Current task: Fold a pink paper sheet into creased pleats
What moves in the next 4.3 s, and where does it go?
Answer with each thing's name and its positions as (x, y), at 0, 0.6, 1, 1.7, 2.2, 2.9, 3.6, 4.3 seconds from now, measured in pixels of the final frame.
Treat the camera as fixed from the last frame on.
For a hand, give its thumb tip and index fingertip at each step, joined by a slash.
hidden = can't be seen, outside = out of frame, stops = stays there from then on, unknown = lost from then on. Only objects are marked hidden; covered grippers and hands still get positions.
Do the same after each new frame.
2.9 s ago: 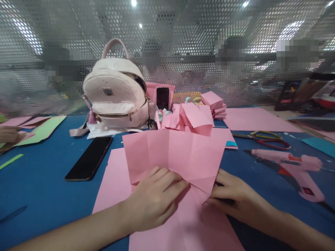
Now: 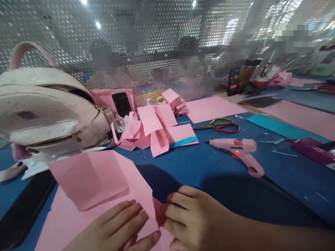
creased pink paper sheet: (111, 204) (114, 206) (120, 204) (126, 207) (130, 213) outside (135, 233) (143, 233)
right hand: (165, 241)/(167, 227) (166, 223)/(169, 222) (180, 235)/(184, 235) (163, 217)/(165, 218) (161, 213)/(166, 210) (113, 205)/(94, 225) (154, 165)/(149, 167) (143, 157)/(129, 157)

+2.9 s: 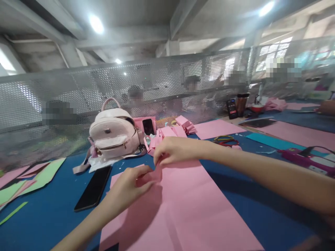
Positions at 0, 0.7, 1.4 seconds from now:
creased pink paper sheet: (186, 192) (170, 188) (174, 186)
left hand: (151, 181)/(151, 181) (149, 172)/(149, 176) (153, 171)/(152, 174)
right hand: (163, 164)/(157, 169) (178, 151)/(175, 155) (173, 148)/(165, 149)

